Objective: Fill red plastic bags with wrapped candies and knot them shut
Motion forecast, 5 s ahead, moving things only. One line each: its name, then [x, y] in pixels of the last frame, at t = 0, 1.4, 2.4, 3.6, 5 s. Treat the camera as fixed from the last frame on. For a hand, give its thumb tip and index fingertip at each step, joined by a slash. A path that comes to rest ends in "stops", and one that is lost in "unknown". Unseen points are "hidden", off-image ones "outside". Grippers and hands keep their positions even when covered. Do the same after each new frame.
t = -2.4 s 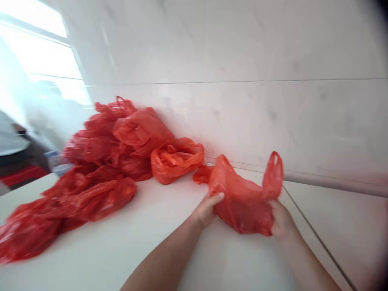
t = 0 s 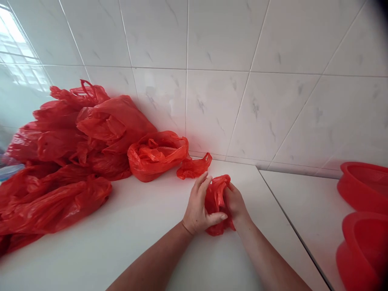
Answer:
red plastic bag: [218, 204] [217, 214] [223, 205] [228, 210] [218, 221]
left hand: [228, 220]/[211, 178] [207, 197]/[214, 191] [201, 185]/[205, 182] [207, 201]/[203, 204] [203, 221]/[214, 212]
right hand: [219, 185]/[219, 188] [223, 195]/[218, 187] [240, 190]/[238, 180] [246, 193]/[245, 190] unknown

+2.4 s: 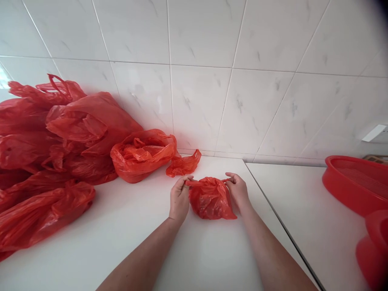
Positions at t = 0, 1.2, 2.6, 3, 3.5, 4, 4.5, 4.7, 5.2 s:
red plastic bag: [211, 199] [216, 203] [206, 215] outside outside stops
red plastic bag: [183, 165] [183, 165] [183, 165] [183, 165] [183, 165] [185, 165] [216, 175] [235, 165] [192, 191]
left hand: [189, 181]/[193, 178] [196, 196]/[192, 200] [193, 216]/[203, 206] [0, 224]/[25, 193] [41, 210]/[11, 197] [182, 181]/[179, 167] [195, 197]/[203, 198] [186, 186]/[191, 187] [191, 182]/[189, 179]
right hand: [227, 183]/[226, 175] [232, 186]/[233, 183] unknown

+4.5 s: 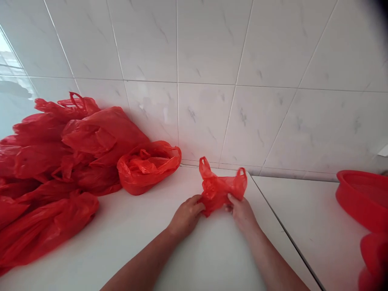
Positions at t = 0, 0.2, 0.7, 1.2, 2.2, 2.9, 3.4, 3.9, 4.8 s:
red plastic bag: [221, 188] [241, 179] [197, 206] [192, 201] [217, 213] [206, 201] [207, 215] [212, 217] [212, 212]
left hand: [199, 212]/[208, 214] [190, 200]/[195, 201] [196, 196]/[194, 192] unknown
right hand: [226, 192]/[227, 195] [239, 188]/[241, 186] [201, 217]/[194, 205] [210, 204]/[212, 203] [242, 196]/[242, 197] [220, 215]/[220, 202] [221, 209]/[222, 207] [234, 190]/[235, 200] [261, 193]/[258, 194]

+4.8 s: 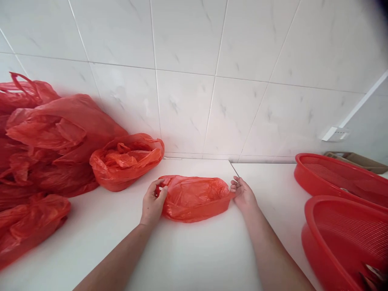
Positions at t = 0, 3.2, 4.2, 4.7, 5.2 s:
handful of red wrapped candies: hidden [315, 178] [190, 196] stops
left hand: [167, 186]/[166, 181] [174, 191]/[171, 182] stops
right hand: [238, 177]/[236, 178] [303, 176]/[295, 166] unknown

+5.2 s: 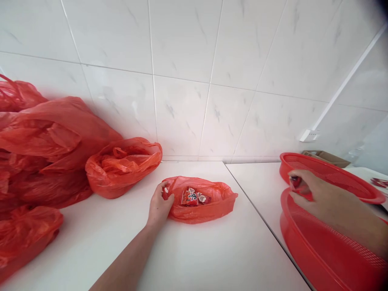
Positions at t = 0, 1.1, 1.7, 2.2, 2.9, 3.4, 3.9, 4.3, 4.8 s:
red plastic bag: [199, 200] [199, 199] [196, 195] [192, 197] [200, 179] [198, 184] [195, 168] [192, 181] [196, 188]
red wrapped candy: [298, 184] [177, 192] [177, 192] [177, 192] hidden hidden hidden hidden hidden
left hand: [172, 194]/[168, 182] [169, 195]/[167, 181] [169, 194]/[164, 181] [163, 195]/[158, 183] [181, 164]/[172, 142] [163, 162]/[164, 146] [164, 128]/[161, 131] [191, 146]/[186, 146] [198, 169]/[197, 168]
right hand: [292, 192]/[290, 183] [215, 178]/[213, 179] [224, 179]/[222, 178] [224, 180]/[219, 181] [228, 177]/[222, 175] [233, 166]/[232, 167] [226, 140]/[230, 142] [200, 168]/[195, 148] [194, 168]/[194, 169]

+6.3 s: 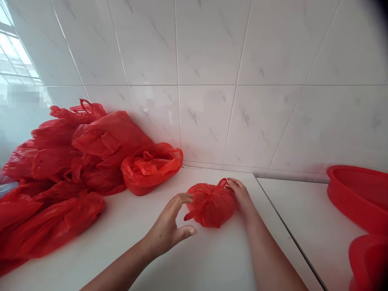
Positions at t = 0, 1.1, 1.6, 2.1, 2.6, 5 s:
red plastic bag: [211, 205] [46, 209] stops
open red bag stuffed with spare bags: [152, 168] [152, 168] [152, 168] [154, 168] [157, 168] [138, 182]
left hand: [195, 224]/[195, 205] [73, 206]/[64, 177] [146, 153]/[151, 150] unknown
right hand: [229, 182]/[229, 180] [229, 186]/[229, 185] [229, 186]/[230, 184] [228, 185]/[228, 184] [229, 185]/[228, 184] [152, 176]/[154, 171]

